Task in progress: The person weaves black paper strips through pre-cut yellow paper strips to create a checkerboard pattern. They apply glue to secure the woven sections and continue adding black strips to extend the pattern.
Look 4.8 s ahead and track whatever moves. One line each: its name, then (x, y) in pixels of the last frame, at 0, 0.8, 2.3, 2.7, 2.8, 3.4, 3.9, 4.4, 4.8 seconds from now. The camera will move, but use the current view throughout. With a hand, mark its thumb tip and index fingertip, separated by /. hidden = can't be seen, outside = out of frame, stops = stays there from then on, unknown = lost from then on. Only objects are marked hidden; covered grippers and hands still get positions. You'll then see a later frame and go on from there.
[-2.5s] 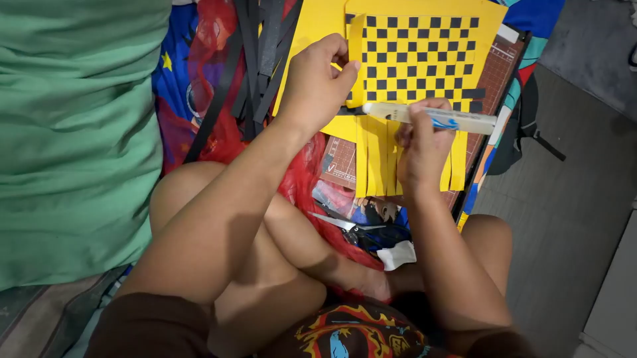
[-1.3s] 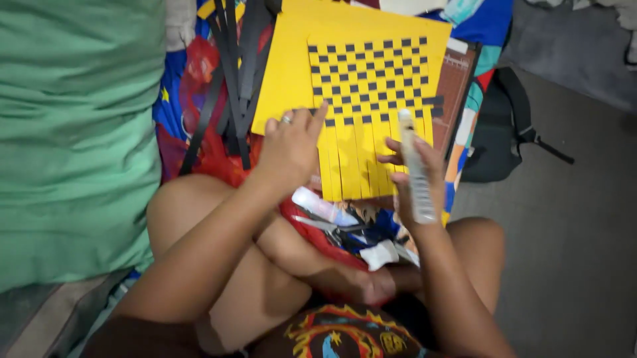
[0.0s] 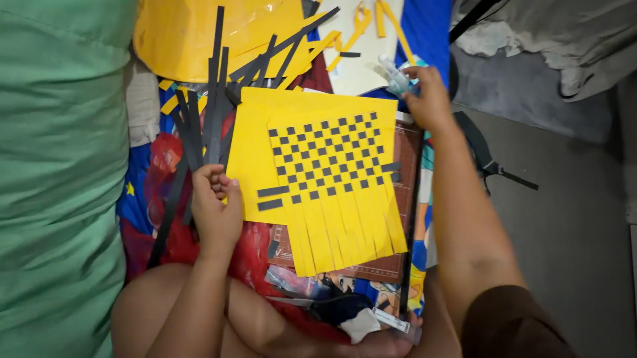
yellow and black woven paper sheet: (333, 184) (330, 194) hidden hidden hidden hidden (511, 300) (343, 204) (317, 189)
left hand: (235, 180)/(221, 167) (233, 185)/(216, 172) (219, 165)/(200, 153) (219, 165)/(200, 152) (217, 164)/(199, 151) (434, 240)/(427, 182) (342, 220)/(343, 197) (271, 168)/(274, 165) (270, 161)/(258, 144)
right hand: (406, 96)/(408, 71) (337, 140)/(330, 111) unknown

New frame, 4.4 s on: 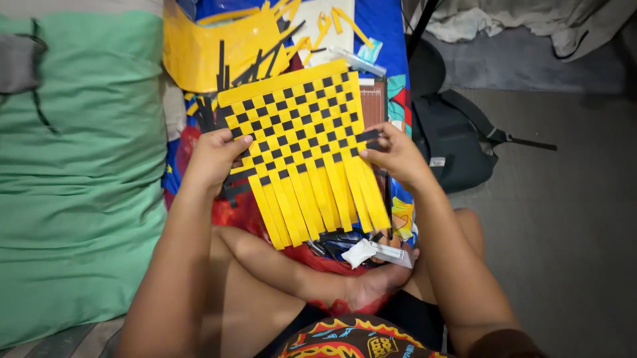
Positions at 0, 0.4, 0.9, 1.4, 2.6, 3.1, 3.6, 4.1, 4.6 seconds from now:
yellow and black woven paper sheet: (304, 151) (294, 156) (288, 139) (293, 136) (285, 141) (285, 144) stops
left hand: (249, 139)/(254, 138) (259, 146)/(249, 135) (314, 172)/(306, 148) (312, 174)/(303, 143) (309, 168)/(304, 158) (304, 165)/(302, 159) (294, 154)/(284, 145) (293, 154)/(284, 145) (288, 155)/(287, 148)
right hand: (364, 154)/(365, 137) (350, 149)/(356, 129) (316, 168)/(317, 144) (334, 163)/(335, 135) (311, 170)/(306, 150) (325, 157)/(326, 146) (304, 174)/(300, 148) (316, 166)/(312, 148) (323, 162)/(312, 152)

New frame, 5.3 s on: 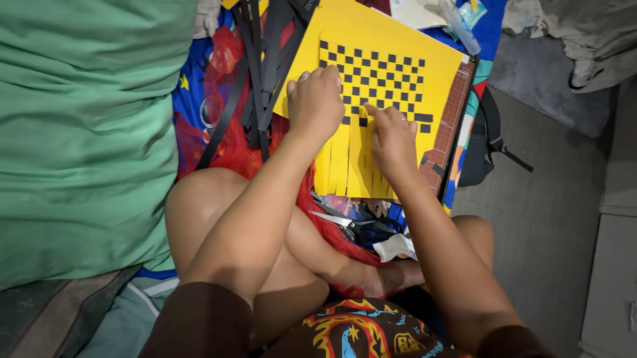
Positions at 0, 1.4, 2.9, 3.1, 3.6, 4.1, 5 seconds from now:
yellow and black woven paper sheet: (366, 107) (382, 101) (387, 97) stops
bunch of black paper strips: (259, 65) (259, 65) (256, 45) (258, 55) (254, 35) (246, 37) (270, 47)
left hand: (334, 87)/(335, 86) (233, 42)/(230, 32) (267, 35)/(261, 26) (271, 43)/(270, 39) (221, 30)/(204, 15) (206, 3)/(204, 10) (233, 85)/(233, 74)
right hand: (376, 128)/(370, 109) (358, 94)/(355, 86) outside outside (250, 112)/(237, 103) (236, 58)/(238, 47) (299, 73)/(301, 60)

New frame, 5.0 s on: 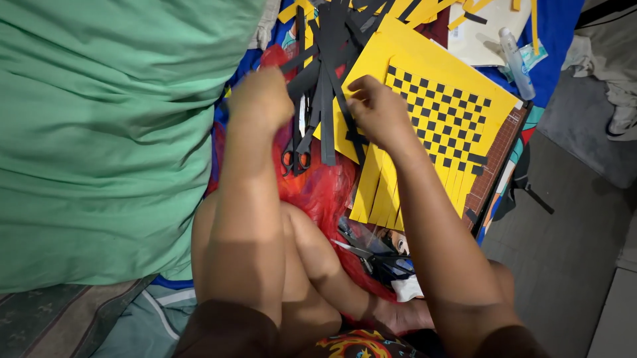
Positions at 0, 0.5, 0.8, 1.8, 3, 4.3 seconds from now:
black paper strip: hidden hidden hidden hidden (379, 6) (353, 36)
bunch of black paper strips: (326, 70) (320, 69) (325, 70) (324, 42) (320, 6) (320, 6)
left hand: (279, 101)/(280, 88) (305, 92)/(302, 89) (318, 113)/(306, 101) (306, 21)/(300, 25) (352, 38)/(350, 31) (339, 19)/(340, 29)
right hand: (352, 102)/(354, 87) (342, 114)/(345, 101) (330, 119)/(331, 106) (322, 2)/outside outside (344, 58)/(349, 57)

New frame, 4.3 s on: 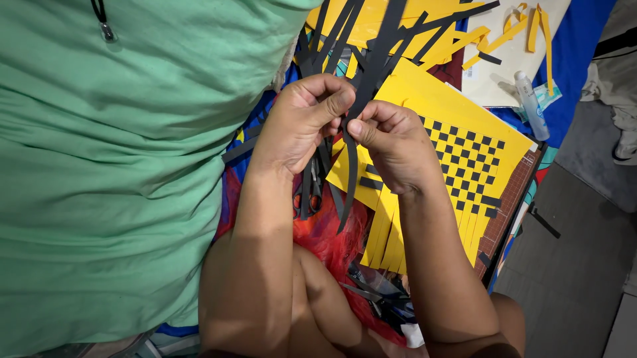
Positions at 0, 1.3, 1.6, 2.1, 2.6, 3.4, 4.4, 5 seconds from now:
black paper strip: (360, 104) (380, 98) (398, 117) (412, 178) (438, 110) (435, 129) (409, 200) outside
left hand: (346, 91)/(347, 97) (379, 113)/(391, 123) (393, 113)/(403, 141) (425, 125)/(417, 114) (435, 131)/(419, 124) (439, 147)/(425, 139) (451, 156)/(428, 143) (522, 297)/(530, 270)
right hand: (351, 123)/(355, 121) (394, 78)/(393, 85) (438, 89)/(404, 81) (429, 117)/(419, 131) (461, 128)/(462, 113) (444, 138)/(453, 124) (440, 144)/(450, 129) outside

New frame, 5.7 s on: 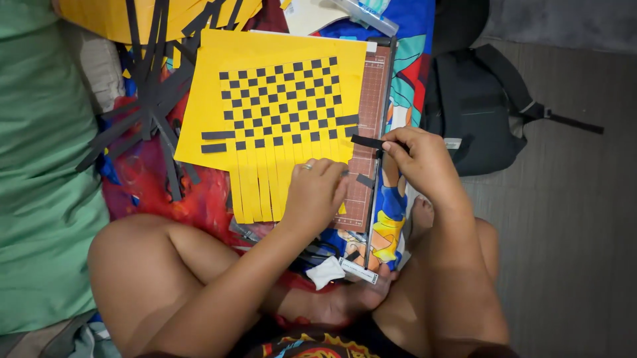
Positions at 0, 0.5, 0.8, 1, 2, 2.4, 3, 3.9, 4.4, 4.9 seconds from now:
black paper strip: (376, 143) (355, 147) (351, 138) (349, 140) (345, 138) (343, 140) (334, 148) (360, 141) (344, 145) (338, 142)
left hand: (344, 181)/(346, 169) (329, 154)/(331, 142) (343, 174)/(340, 154) (330, 155)/(327, 140) (325, 142)/(325, 134) (317, 147)/(317, 139) (310, 156)/(310, 145) (330, 172)/(328, 156) (321, 144)/(318, 138) (313, 152)/(308, 137)
right hand: (386, 145)/(386, 139) (363, 142)/(365, 131) (357, 134)/(364, 122) (358, 135)/(364, 125) (354, 136)/(361, 129) (350, 139)/(356, 130) (355, 142)/(358, 132) (383, 133)/(388, 136) (359, 137)/(362, 141) (351, 135)/(356, 140)

